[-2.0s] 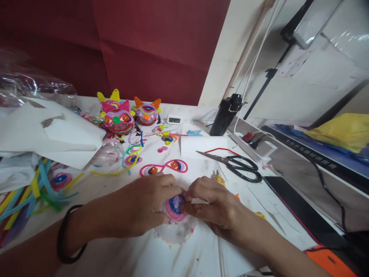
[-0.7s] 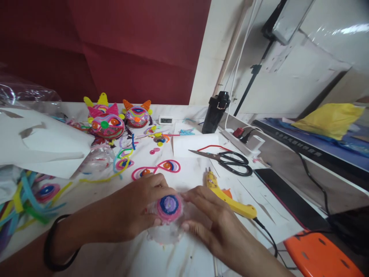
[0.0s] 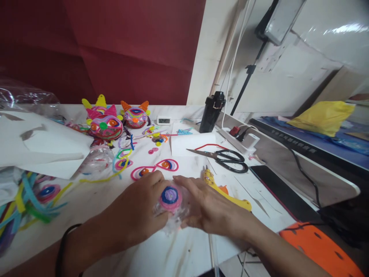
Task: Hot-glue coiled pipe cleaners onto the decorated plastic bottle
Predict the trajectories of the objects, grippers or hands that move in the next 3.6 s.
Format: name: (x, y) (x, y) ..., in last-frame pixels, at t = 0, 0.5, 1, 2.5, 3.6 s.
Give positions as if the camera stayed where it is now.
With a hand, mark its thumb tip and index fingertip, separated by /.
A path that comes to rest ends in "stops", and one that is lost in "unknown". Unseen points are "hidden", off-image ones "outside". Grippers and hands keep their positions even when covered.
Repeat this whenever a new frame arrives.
yellow hot glue gun: (225, 195) (225, 195) (225, 195) (225, 195) (214, 191)
left hand: (162, 210)/(170, 201) (166, 210)/(171, 194) (166, 206)/(172, 191) (168, 200)/(175, 189) (163, 207)/(190, 201)
right hand: (181, 228)/(172, 181) (178, 227)/(173, 178) (183, 212)/(179, 188) (185, 214)/(179, 201) (232, 205)/(217, 186)

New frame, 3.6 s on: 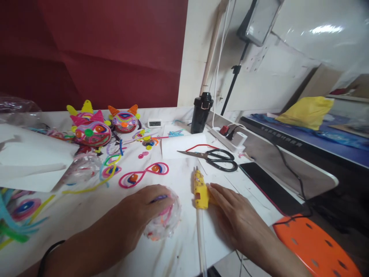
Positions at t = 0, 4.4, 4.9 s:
yellow hot glue gun: (203, 193) hidden (215, 210)
left hand: (150, 214)/(177, 206) (145, 220)/(175, 195) (149, 213)/(175, 190)

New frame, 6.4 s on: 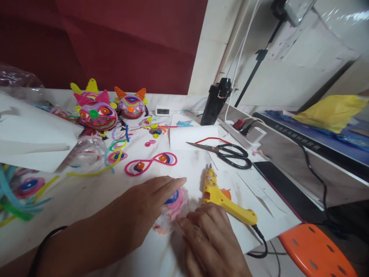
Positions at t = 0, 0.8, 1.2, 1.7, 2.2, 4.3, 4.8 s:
left hand: (159, 204)/(187, 182) (162, 212)/(187, 186) (162, 211)/(186, 187) (162, 211)/(186, 190) (162, 210)/(186, 190) (170, 209)/(172, 217) (168, 206)/(170, 219)
right hand: (191, 230)/(177, 223) (187, 230)/(174, 220) (193, 226)/(180, 211) (193, 227)/(180, 210) (191, 220)/(182, 211) (192, 224)/(177, 214) (186, 224)/(174, 216)

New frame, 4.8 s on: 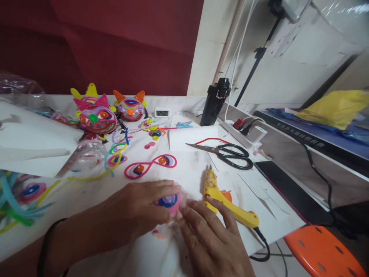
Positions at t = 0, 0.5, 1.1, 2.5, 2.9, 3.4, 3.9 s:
left hand: (167, 209)/(170, 223) (171, 214)/(166, 225) (162, 211)/(176, 208) (157, 212)/(175, 202) (159, 211)/(176, 200) (161, 211)/(174, 198) (160, 209)/(177, 195)
right hand: (185, 229)/(173, 220) (179, 231)/(170, 220) (179, 230)/(167, 221) (179, 201)/(182, 203) (181, 200)/(182, 201) (180, 200)/(182, 204) (170, 228)/(177, 192)

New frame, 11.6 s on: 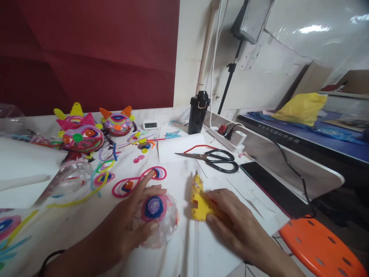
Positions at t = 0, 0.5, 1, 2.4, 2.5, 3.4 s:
yellow hot glue gun: (204, 203) (211, 207) stops
left hand: (155, 218)/(148, 176) (157, 221)/(150, 175) (156, 220)/(152, 177) (157, 227)/(151, 176) (155, 230)/(152, 177) (149, 219)/(160, 192)
right hand: (210, 212)/(202, 197) (177, 217)/(167, 211) (177, 220)/(165, 209) (173, 226)/(162, 218) (173, 227)/(162, 216) (171, 223)/(160, 217)

